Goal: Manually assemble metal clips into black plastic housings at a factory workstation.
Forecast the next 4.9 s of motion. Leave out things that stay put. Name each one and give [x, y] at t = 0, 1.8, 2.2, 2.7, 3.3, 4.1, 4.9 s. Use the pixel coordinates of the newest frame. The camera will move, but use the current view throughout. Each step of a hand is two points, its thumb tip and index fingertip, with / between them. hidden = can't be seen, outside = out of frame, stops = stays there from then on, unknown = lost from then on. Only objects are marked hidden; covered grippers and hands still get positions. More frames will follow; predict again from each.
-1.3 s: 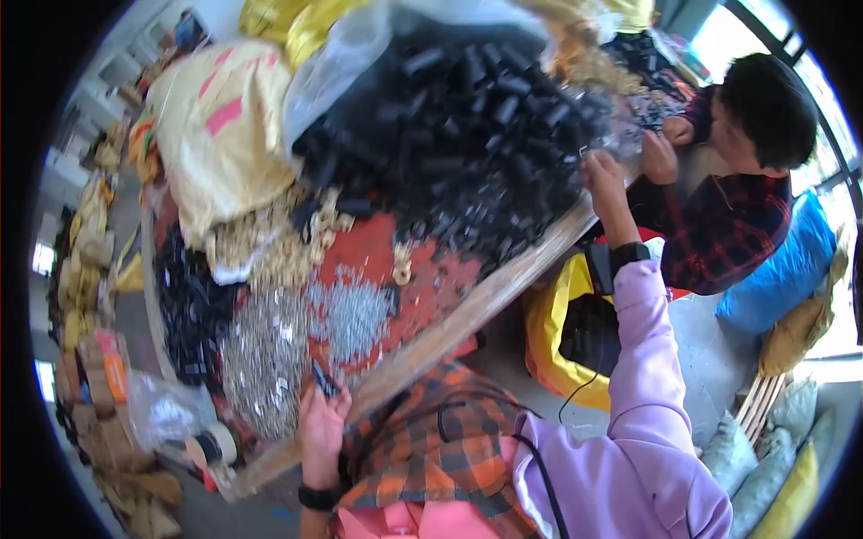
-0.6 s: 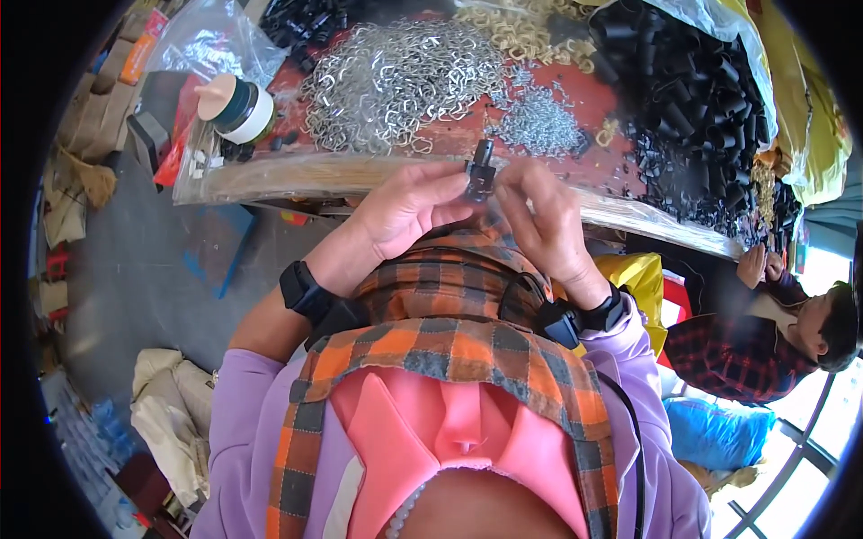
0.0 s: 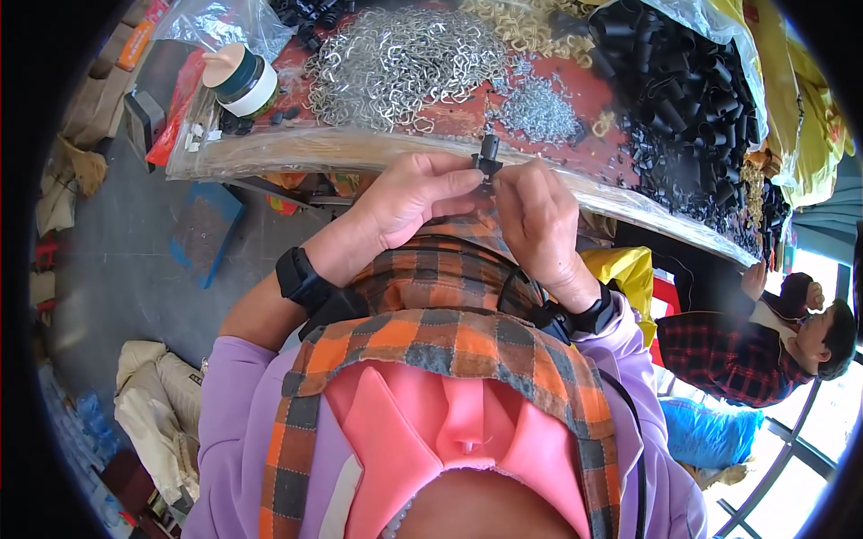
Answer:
black plastic stem core: [487, 159] [507, 155] [504, 168] [505, 173] [506, 144] [518, 148] [523, 166]
beige plastic clip: [600, 128] [566, 157] [516, 164] [500, 177] [504, 152] [515, 158] [514, 160]
left hand: [473, 172]/[489, 168] [485, 150]/[497, 156] [490, 148]/[504, 170] [495, 171]/[504, 184] [495, 148]/[504, 149] [508, 153]/[515, 154] [508, 167]/[518, 173]
right hand: [506, 188]/[507, 182] [573, 157]/[570, 139] [516, 183]/[512, 143] [557, 171]/[556, 147] [578, 150]/[578, 147] [540, 165]/[535, 150] [525, 181]/[538, 160]

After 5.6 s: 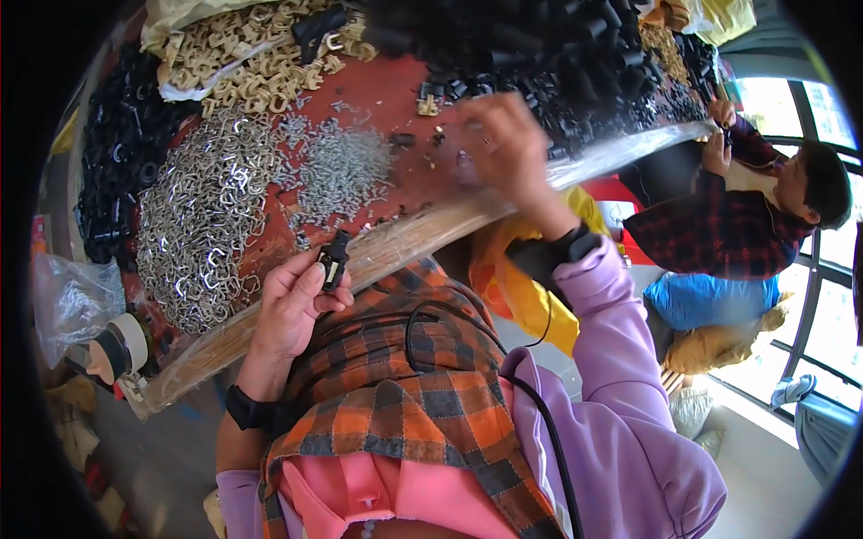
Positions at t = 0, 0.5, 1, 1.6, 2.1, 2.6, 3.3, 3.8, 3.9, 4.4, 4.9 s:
black plastic stem core: [333, 259] [325, 272] [338, 272] [339, 294] hidden hidden hidden hidden hidden hidden hidden
beige plastic clip: [332, 271] [321, 283] [326, 277] [341, 293] hidden hidden hidden hidden hidden hidden hidden
black cylindrical plastic housing: hidden hidden [566, 110] [366, 294] [377, 304] [452, 279] hidden hidden hidden hidden hidden
black plastic stem core: hidden hidden hidden hidden hidden hidden hidden hidden hidden [245, 277] [318, 250]
left hand: [315, 268]/[340, 259] [306, 282]/[319, 257] [318, 281]/[332, 260] [346, 300]/[352, 275] [362, 303]/[367, 271] [362, 311]/[355, 256] [147, 167]/[134, 148] [131, 167]/[135, 153] [124, 176]/[131, 157] [226, 291]/[239, 264] [328, 277]/[342, 247]
right hand: [465, 132]/[465, 106] [525, 53]/[530, 31] [581, 98]/[548, 76] [360, 289]/[354, 262] [370, 312]/[353, 269] [477, 313]/[445, 235] [603, 225]/[618, 213] [573, 184]/[577, 170] [521, 183]/[518, 170] [397, 196]/[403, 189] [398, 222]/[401, 218]

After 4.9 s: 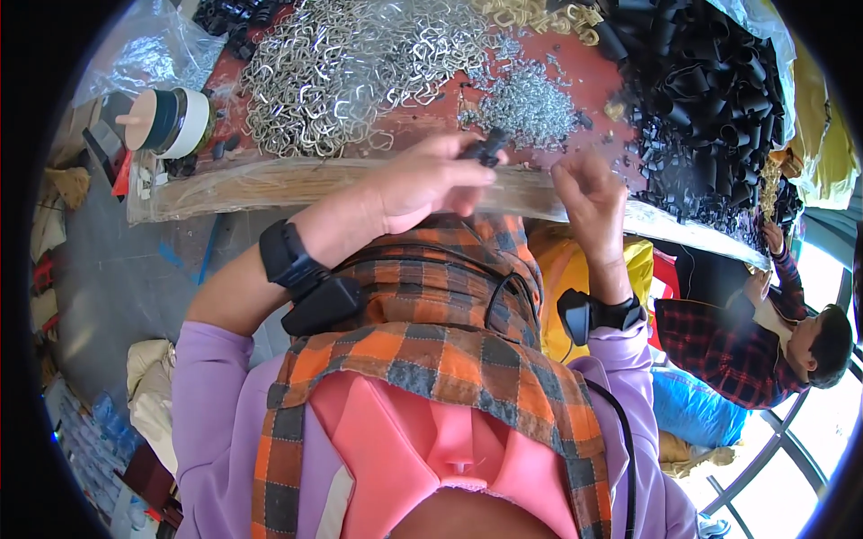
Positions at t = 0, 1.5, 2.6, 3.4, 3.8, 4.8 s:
black plastic stem core: [484, 151] [508, 181] [357, 161] [464, 137] [444, 140] [473, 154]
left hand: [485, 178]/[501, 164] [495, 192]/[509, 193] [336, 175]/[365, 163] [436, 148]/[463, 137] [416, 150]/[443, 136] [445, 158]/[473, 150]
right hand: [557, 177]/[561, 176] [506, 204]/[507, 201] [416, 135]/[419, 127] [463, 197]/[463, 157] [479, 157]/[479, 148] [498, 170]/[493, 174]

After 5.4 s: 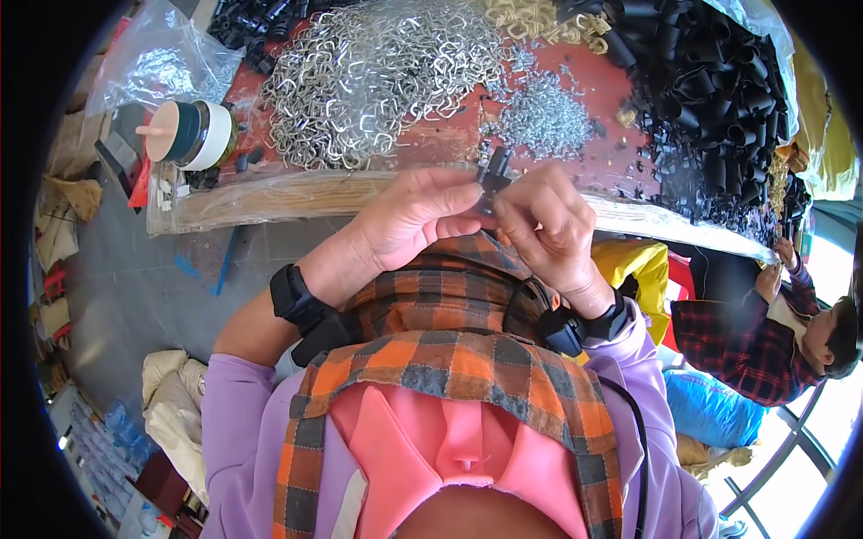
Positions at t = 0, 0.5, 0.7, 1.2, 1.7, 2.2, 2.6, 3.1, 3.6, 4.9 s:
black plastic stem core: [492, 182] [510, 189] [512, 178] [494, 180] [494, 172] [517, 176] [525, 189] [507, 184] [511, 170] [531, 181]
beige plastic clip: [626, 117] [626, 117] [626, 117] [617, 137] [531, 160] [531, 174] [531, 194] [504, 196] [509, 183] [528, 187]
left hand: [467, 187]/[489, 179] [496, 193]/[509, 193] [498, 182]/[510, 185] [478, 184]/[492, 187] [481, 180]/[494, 182] [497, 180]/[511, 182] [506, 191]/[522, 191] [501, 190]/[511, 195] [501, 177]/[514, 176] [518, 179]/[528, 191]
right hand: [502, 202]/[510, 203] [559, 202]/[560, 187] [623, 138]/[625, 126] [629, 139]/[618, 139] [557, 149]/[543, 144] [556, 166]/[533, 155] [556, 187]/[536, 171] [601, 154]/[603, 141] [614, 137]/[614, 135] [643, 156]/[654, 139]

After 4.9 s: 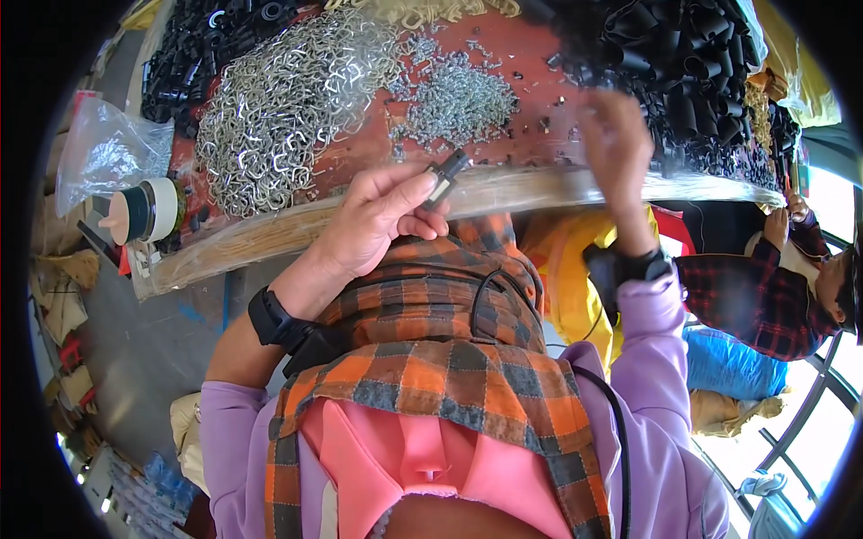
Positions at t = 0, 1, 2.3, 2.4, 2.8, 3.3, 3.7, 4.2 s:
black plastic stem core: [444, 178] [422, 185] hidden hidden hidden hidden hidden hidden
beige plastic clip: [438, 186] [418, 185] hidden hidden hidden hidden hidden hidden
black cylindrical plastic housing: hidden [478, 187] [457, 230] [457, 228] [450, 214] [435, 216] [424, 202] [411, 195]
left hand: [425, 181]/[446, 189] [405, 184]/[425, 168] [438, 196]/[443, 178] [435, 196]/[441, 179] [427, 205]/[434, 180] [433, 202]/[438, 165] [407, 197]/[406, 157] [395, 189]/[398, 155]
right hand: [584, 115]/[592, 94] [482, 171]/[466, 168] [444, 279]/[419, 167] [442, 276]/[418, 167] [437, 249]/[423, 173] [415, 244]/[422, 172] [455, 223]/[467, 158] [733, 146]/[719, 134]

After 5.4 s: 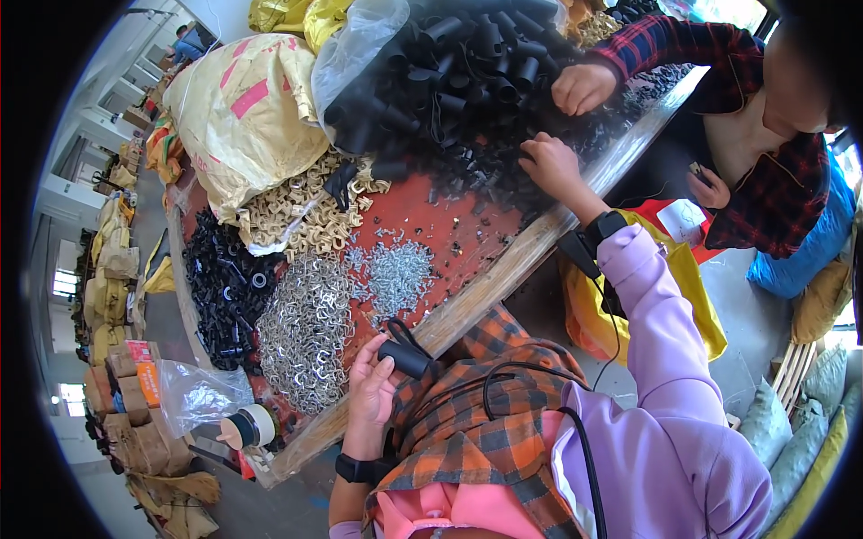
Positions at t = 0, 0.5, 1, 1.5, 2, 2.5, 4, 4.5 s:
right hand: [526, 158]/[525, 146] [526, 162]/[529, 151] [523, 154]/[526, 146] [533, 141]/[525, 134] [539, 151]/[535, 138] [609, 149]/[608, 139] [695, 143]/[693, 140] [693, 143]/[694, 141]

